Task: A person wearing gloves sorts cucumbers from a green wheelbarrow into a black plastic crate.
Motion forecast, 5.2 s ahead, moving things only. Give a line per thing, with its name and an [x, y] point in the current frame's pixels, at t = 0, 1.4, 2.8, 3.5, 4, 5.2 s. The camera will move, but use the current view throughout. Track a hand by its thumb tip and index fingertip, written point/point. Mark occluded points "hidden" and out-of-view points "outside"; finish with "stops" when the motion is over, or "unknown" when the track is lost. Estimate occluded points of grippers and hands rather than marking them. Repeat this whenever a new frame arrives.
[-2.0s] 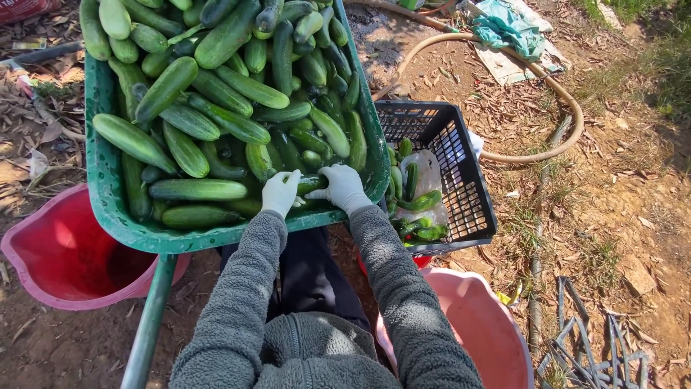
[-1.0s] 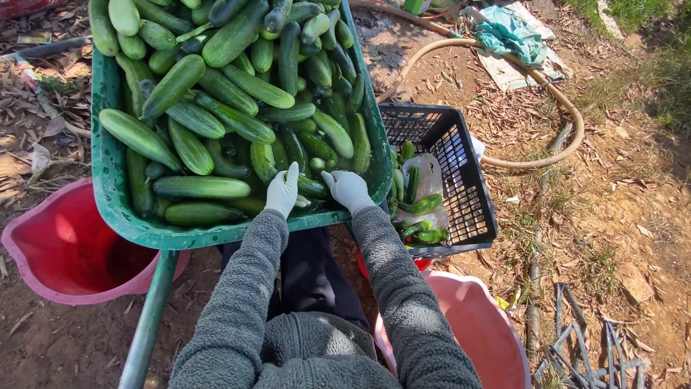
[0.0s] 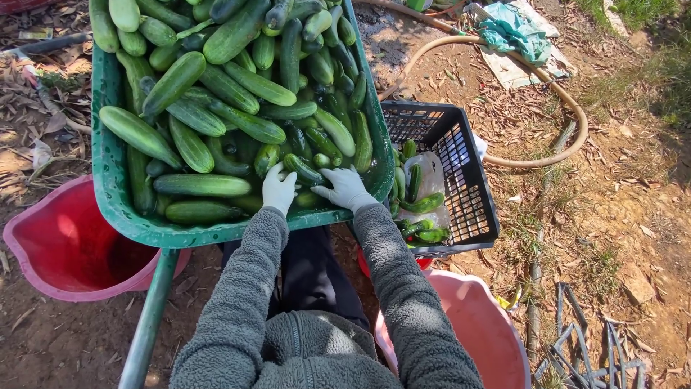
small dark green cucumber: [303, 170] [435, 173] [429, 219] stops
short green cucumber: hidden [329, 193] [314, 185] [316, 190] stops
left hand: [296, 172]/[286, 163] [318, 204]/[312, 193] [295, 177]/[299, 192] [316, 195]/[305, 186] [308, 185]/[305, 188] [324, 208]/[308, 193]
right hand: [312, 188]/[318, 171] [435, 171]/[427, 172] [330, 198]/[335, 167] [331, 174]/[343, 180] [308, 202]/[334, 187] [317, 197]/[333, 186]

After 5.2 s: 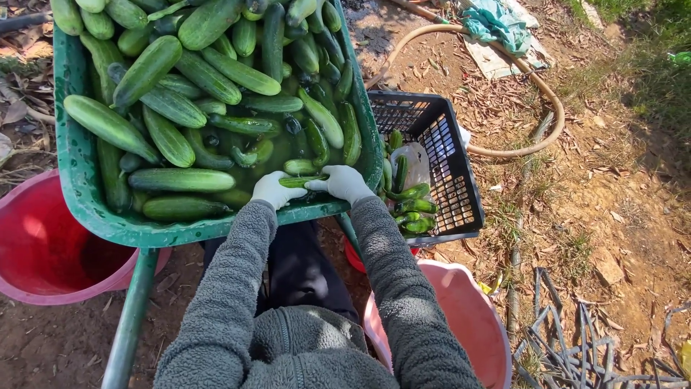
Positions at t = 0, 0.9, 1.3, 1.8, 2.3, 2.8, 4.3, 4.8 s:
short green cucumber: [302, 180] [304, 184] [303, 185] [304, 174] [304, 177] [305, 187] [429, 208] hidden
left hand: [312, 196]/[295, 181] [298, 181]/[291, 180] [304, 195]/[293, 178] [308, 191]/[290, 177] [298, 191]/[293, 173] [300, 179]/[294, 177] [293, 168]/[290, 166] [293, 168]/[289, 166]
right hand: [304, 184]/[321, 174] [305, 181]/[323, 176] [317, 164]/[323, 167] [309, 175]/[325, 154] [326, 156]/[326, 157] [307, 176]/[317, 177] [411, 201]/[410, 194] [355, 147]/[356, 133]

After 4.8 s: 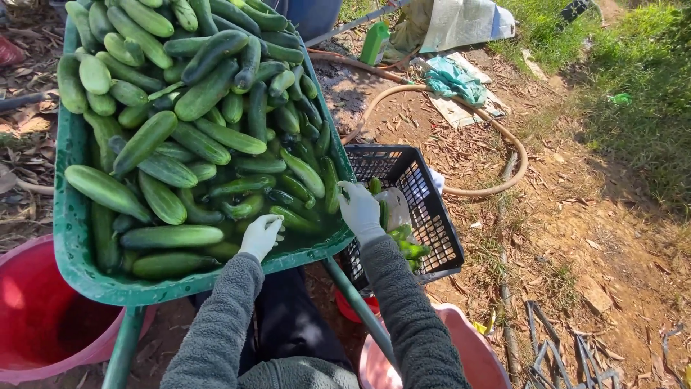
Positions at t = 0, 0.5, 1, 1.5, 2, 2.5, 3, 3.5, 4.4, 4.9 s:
long green cucumber with a pale side: [330, 186] [330, 186] [319, 191] [295, 236] [288, 242] [290, 227] [290, 224] [287, 227] [274, 229] [277, 221]
left hand: [282, 220]/[279, 218] [281, 220]/[278, 218] [278, 216]/[276, 217] [286, 242]/[284, 224] [286, 247]/[278, 235] [285, 248]/[276, 225] [286, 245]/[286, 219] [281, 224]/[282, 231] [281, 233]/[272, 219] [276, 221]/[271, 216]
right hand: [339, 197]/[339, 184] [320, 207]/[336, 171] [333, 207]/[330, 190] [313, 227]/[304, 220] [280, 233]/[309, 217] [295, 214]/[310, 207] [305, 198]/[308, 208] [294, 204]/[306, 204] [284, 240]/[260, 221] [280, 241]/[267, 217]

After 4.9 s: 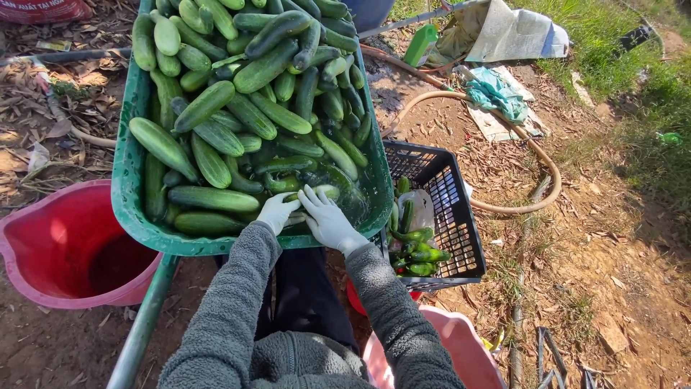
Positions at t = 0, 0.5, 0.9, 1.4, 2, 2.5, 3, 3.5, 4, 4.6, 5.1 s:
left hand: [305, 199]/[301, 194] [308, 200]/[301, 193] [298, 193]/[289, 184] [304, 216]/[296, 182] [311, 221]/[317, 192] [304, 191]/[308, 185] [283, 182]/[291, 183] [290, 183]/[289, 180] [286, 181]/[291, 184] [286, 185]/[284, 190] [289, 190]/[288, 189]
right hand: [307, 218]/[298, 193] [311, 217]/[289, 188] [314, 217]/[324, 198] [293, 199]/[309, 210] [317, 172]/[327, 179] [350, 177]/[344, 184] [336, 199]/[338, 201] [289, 198]/[276, 180] [316, 186]/[321, 186] [303, 200]/[314, 191] [308, 204]/[317, 197]

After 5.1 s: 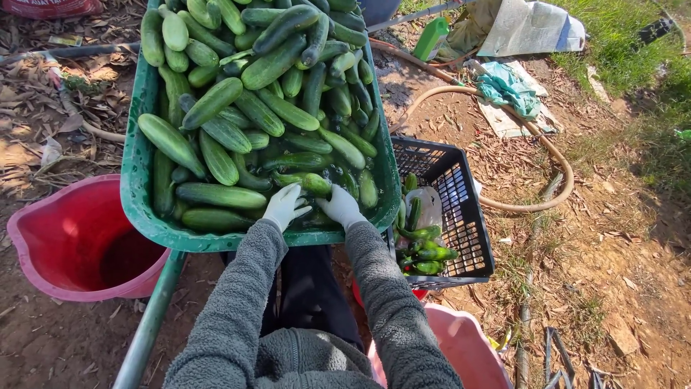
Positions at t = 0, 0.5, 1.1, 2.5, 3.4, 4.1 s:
long green cucumber with a pale side: [313, 185] [338, 180] [329, 188] [320, 198] [323, 196] [320, 191]
left hand: [298, 185]/[297, 184] [325, 205]/[319, 179] [318, 203]/[314, 182] [311, 205]/[306, 188] [313, 190]/[306, 194] [314, 192]/[302, 189]
right hand: [316, 200]/[326, 193] [322, 184]/[327, 182] [363, 170]/[352, 175] [338, 185]/[343, 191] [341, 174]/[346, 182] [351, 174]/[345, 183]

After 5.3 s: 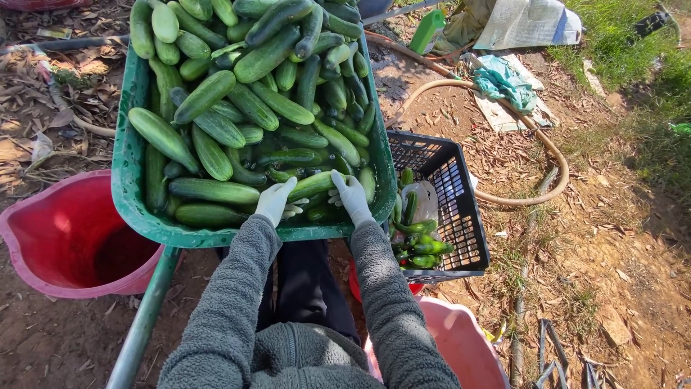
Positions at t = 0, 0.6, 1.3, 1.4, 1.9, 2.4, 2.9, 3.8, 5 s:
left hand: [299, 177]/[295, 186] [313, 205]/[306, 191] [305, 187]/[304, 187] [302, 187]/[305, 186] [313, 201]/[306, 189] [305, 187]/[299, 192] [311, 190]/[297, 199] [308, 186]/[306, 194] [317, 198]/[317, 196]
right hand: [330, 171]/[336, 179] [334, 177]/[341, 181] [312, 189]/[321, 172] [319, 180]/[330, 172] [344, 175]/[342, 183] [340, 174]/[339, 182] [317, 185]/[337, 183] [324, 176]/[331, 171] [342, 167]/[345, 175]

